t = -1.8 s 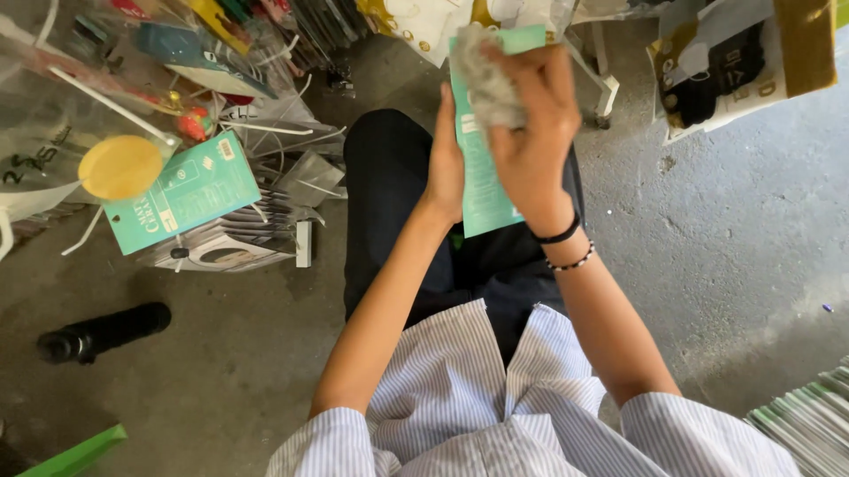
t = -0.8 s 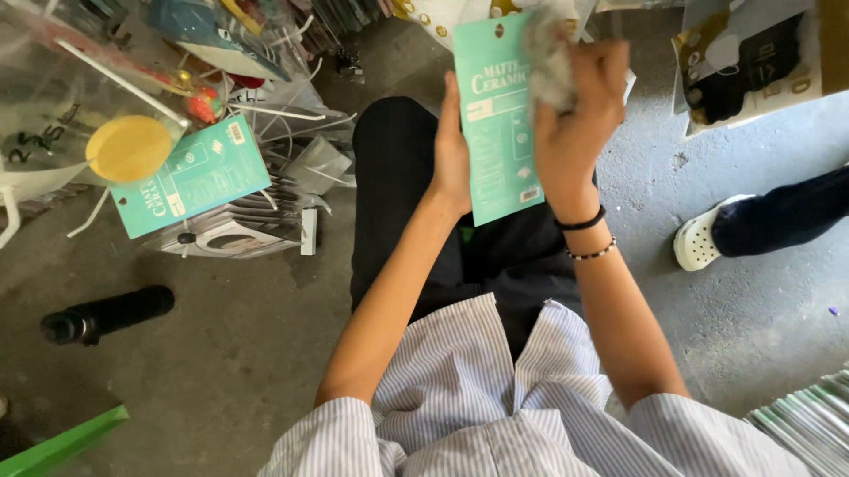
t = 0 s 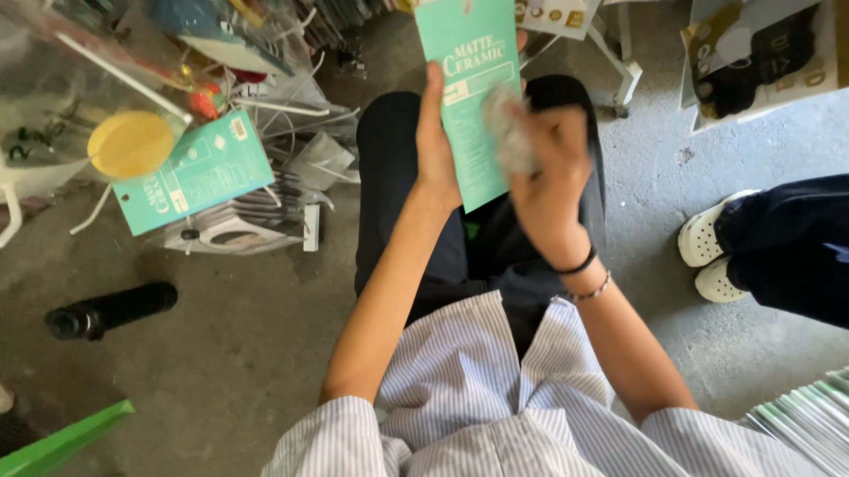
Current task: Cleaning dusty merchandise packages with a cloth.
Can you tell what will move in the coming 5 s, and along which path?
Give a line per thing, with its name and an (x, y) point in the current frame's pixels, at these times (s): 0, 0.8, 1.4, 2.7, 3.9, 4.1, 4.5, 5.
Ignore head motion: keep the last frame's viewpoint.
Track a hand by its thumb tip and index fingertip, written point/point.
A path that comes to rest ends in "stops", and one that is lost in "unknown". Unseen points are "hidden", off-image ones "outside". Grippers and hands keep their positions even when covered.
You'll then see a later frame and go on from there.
gray cleaning cloth: (508, 130) (516, 163) (472, 210) (527, 55) (493, 137) (468, 166) (474, 176) (465, 197)
teal screen protector package (Smart 6): (475, 93) (460, 84) (464, 78) (497, 118) (474, 91) (466, 74) (454, 75) (433, 70)
left hand: (422, 69)/(499, 44) (395, 62)/(486, 38) (395, 63)/(489, 48) (452, 88)/(524, 76) (409, 68)/(500, 46) (399, 66)/(492, 43) (383, 67)/(471, 29) (360, 65)/(461, 35)
right hand: (524, 159)/(514, 108) (534, 192)/(523, 140) (487, 231)/(472, 192) (523, 96)/(580, 48) (495, 169)/(487, 122) (496, 172)/(491, 125) (500, 189)/(488, 139) (476, 210)/(464, 172)

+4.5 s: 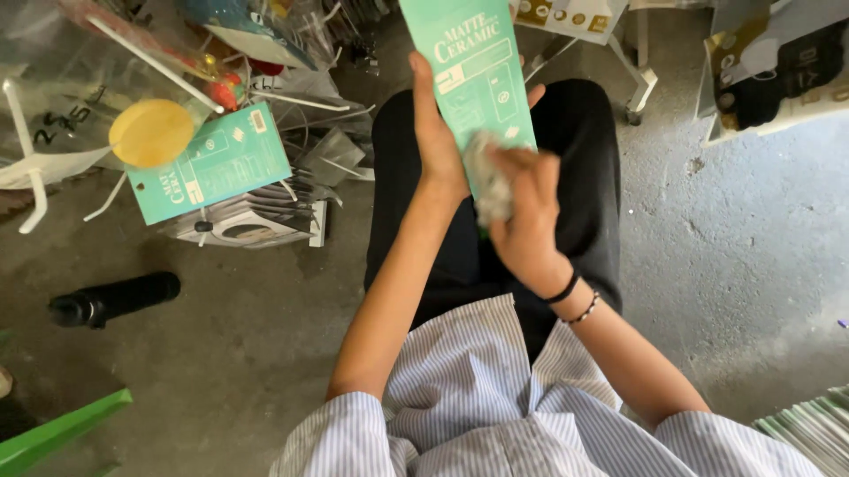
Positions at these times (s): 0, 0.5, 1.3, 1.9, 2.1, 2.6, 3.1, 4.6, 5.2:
gray cleaning cloth: (488, 179) (478, 199) (577, 175) (596, 156) (506, 207) (512, 183) (561, 102) (570, 50) (497, 131)
teal screen protector package (Smart 6): (472, 80) (452, 73) (484, 91) (462, 102) (490, 95) (486, 87) (518, 94) (524, 116) (516, 74)
left hand: (404, 68)/(491, 35) (381, 65)/(482, 40) (482, 84)/(489, 78) (435, 94)/(478, 61) (437, 87)/(514, 59) (417, 90)/(512, 53) (467, 92)/(533, 71) (493, 114)/(536, 106) (462, 92)/(523, 85)
right hand: (512, 193)/(504, 142) (487, 213)/(479, 174) (543, 176)/(573, 161) (587, 162)/(605, 136) (526, 204)/(535, 170) (519, 200)/(509, 151) (548, 141)/(577, 85) (554, 82)/(575, 13) (524, 145)/(537, 80)

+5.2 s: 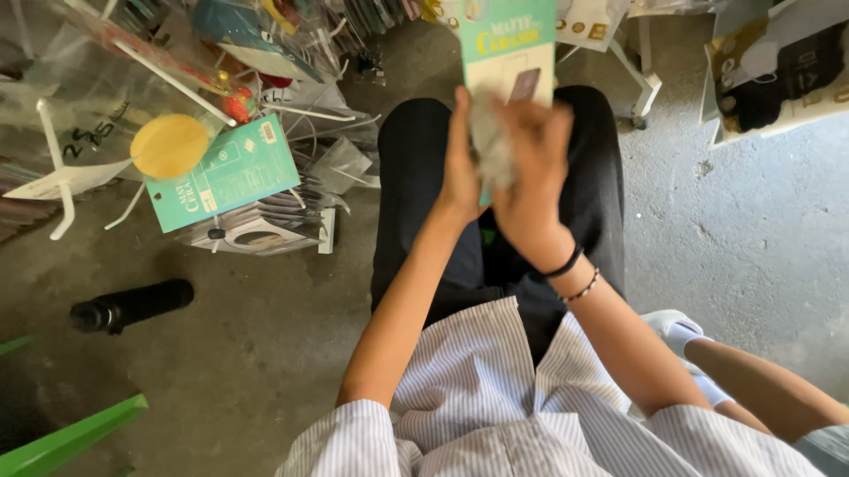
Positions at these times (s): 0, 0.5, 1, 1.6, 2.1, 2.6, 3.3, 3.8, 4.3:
gray cleaning cloth: (491, 139) (488, 207) (487, 175) (513, 100) (475, 204) (512, 187) (561, 170) (531, 179) (677, 49)
teal screen protector package (Smart 6): (509, 82) (492, 85) (508, 90) (508, 86) (479, 93) (491, 104) (485, 94) (509, 120) (507, 92)
left hand: (456, 101)/(516, 92) (431, 88)/(517, 82) (440, 105)/(527, 102) (463, 114)/(507, 104) (458, 89)/(493, 87) (430, 90)/(508, 57) (450, 89)/(490, 86) (485, 106)/(494, 83) (487, 118)/(483, 97)
right hand: (518, 152)/(527, 88) (501, 223)/(481, 181) (495, 182)/(482, 142) (533, 117)/(513, 65) (498, 223)/(460, 185) (523, 198)/(512, 160) (564, 171)/(549, 132) (512, 186)/(505, 152) (686, 60)/(691, 14)

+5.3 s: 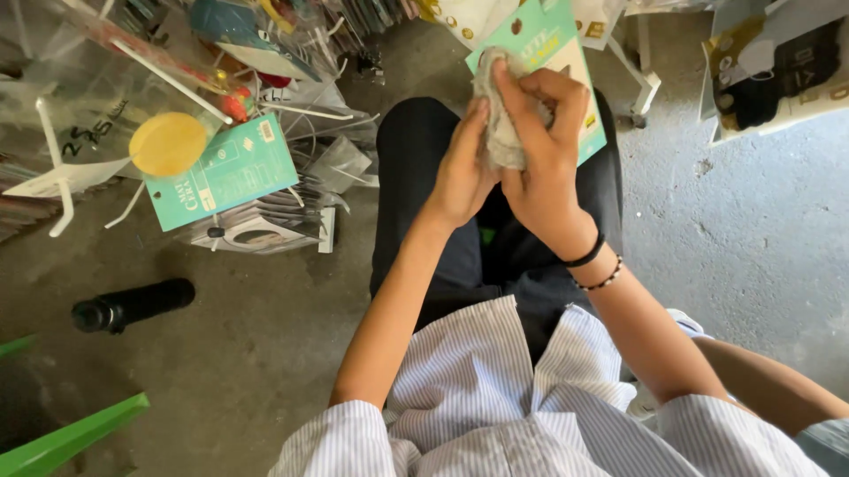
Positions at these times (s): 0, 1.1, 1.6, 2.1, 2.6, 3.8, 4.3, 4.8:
gray cleaning cloth: (501, 113) (531, 163) (586, 156) (559, 151) (490, 179) (511, 100) (510, 187) (732, 103)
teal screen protector package (Smart 6): (550, 77) (496, 88) (481, 87) (476, 106) (488, 104) (541, 117) (520, 78) outside
left hand: (477, 109)/(509, 84) (437, 86)/(462, 59) (432, 85)/(429, 62) (429, 89)/(496, 52) (441, 92)/(510, 46) (486, 111)/(514, 91) (470, 86)/(539, 46) outside
right hand: (518, 137)/(516, 68) (538, 186)/(544, 127) (569, 152)/(597, 121) (558, 159)/(572, 129) (502, 192)/(494, 138) (509, 109)/(516, 47) (518, 193)/(524, 136) (708, 96)/outside

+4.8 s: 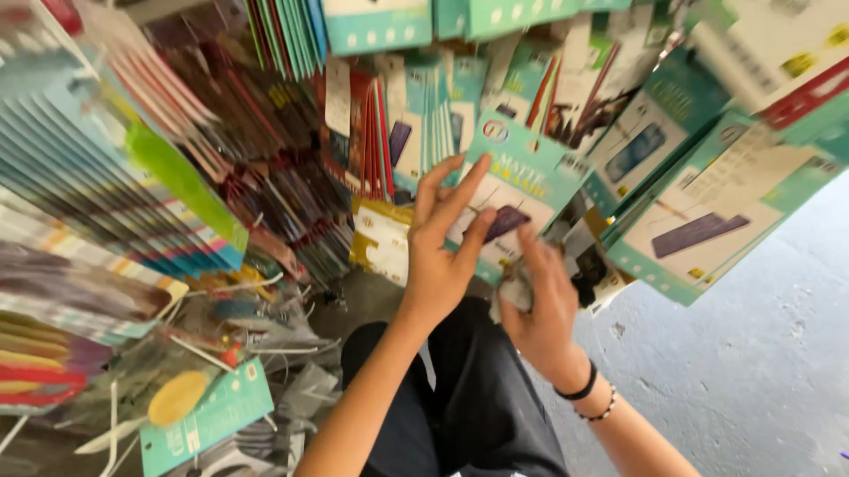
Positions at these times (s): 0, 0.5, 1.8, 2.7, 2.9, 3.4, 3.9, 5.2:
gray cleaning cloth: (512, 291) (762, 27) outside outside outside outside outside outside
teal screen protector package (Smart 6): (515, 199) outside outside outside outside outside outside outside
left hand: (490, 211)/(485, 161) outside outside outside outside outside outside outside
right hand: (509, 287)/(523, 234) (749, 30)/outside outside outside outside outside outside outside

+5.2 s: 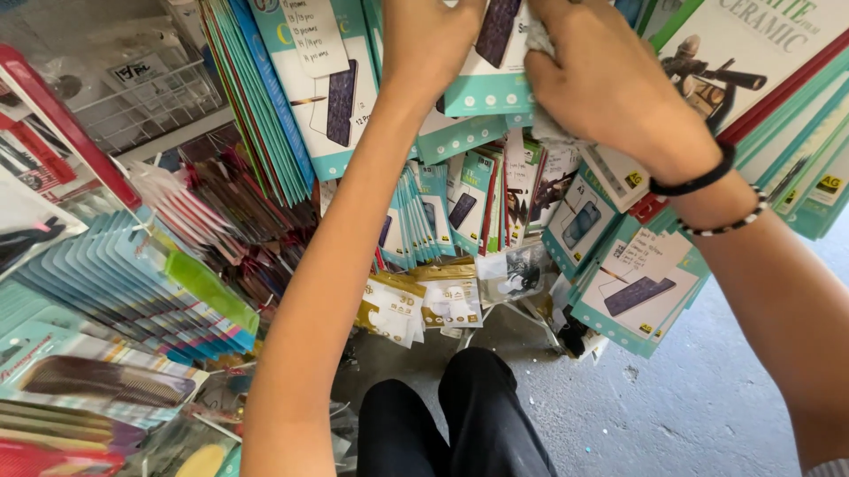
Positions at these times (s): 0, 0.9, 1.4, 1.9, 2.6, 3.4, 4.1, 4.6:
gray cleaning cloth: (543, 80) (500, 176) (475, 231) (317, 453) outside (485, 420) (475, 359) (493, 299)
teal screen protector package (Smart 6): (494, 27) (512, 62) (473, 126) hidden hidden hidden hidden hidden
teal screen protector package (9D): hidden outside outside outside outside (416, 378) (477, 348) (481, 354)
left hand: outside (500, 143)/(505, 81) (462, 287)/(468, 255) outside outside (415, 380)/(383, 360) (437, 344)/(484, 325) (450, 346)/(484, 329)
right hand: (541, 54)/(530, 2) (559, 94)/(550, 26) (484, 254)/(446, 175) (328, 445)/(269, 437) outside (459, 402)/(458, 391) (480, 360)/(466, 338) (483, 308)/(476, 288)

